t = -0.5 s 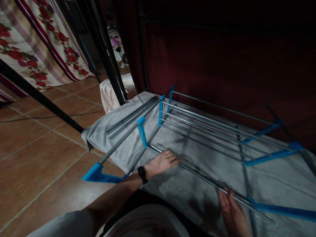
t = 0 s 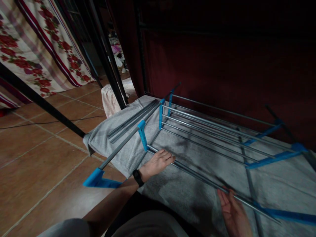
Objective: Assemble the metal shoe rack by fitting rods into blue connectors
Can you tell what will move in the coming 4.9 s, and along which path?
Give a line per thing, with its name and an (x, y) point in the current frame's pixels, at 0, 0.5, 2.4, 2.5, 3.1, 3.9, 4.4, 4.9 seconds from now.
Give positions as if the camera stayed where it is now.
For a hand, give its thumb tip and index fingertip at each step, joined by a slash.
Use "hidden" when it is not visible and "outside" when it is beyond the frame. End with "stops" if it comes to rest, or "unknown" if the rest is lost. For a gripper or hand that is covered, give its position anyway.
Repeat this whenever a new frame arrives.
silver metal rod: (201, 176) (203, 176) (191, 166) (193, 166) (188, 165) stops
left hand: (170, 161)/(175, 160) (169, 161)/(173, 159) (268, 212)/(266, 208) (269, 213)/(266, 208) (272, 213)/(268, 210) (273, 213)/(266, 209) (272, 213)/(266, 209) (268, 210)/(264, 211)
right hand: (231, 194)/(229, 192) (230, 193)/(229, 190) (238, 192)/(231, 182) (241, 195)/(230, 183) (276, 217)/(281, 215) (274, 216)/(271, 205) stops

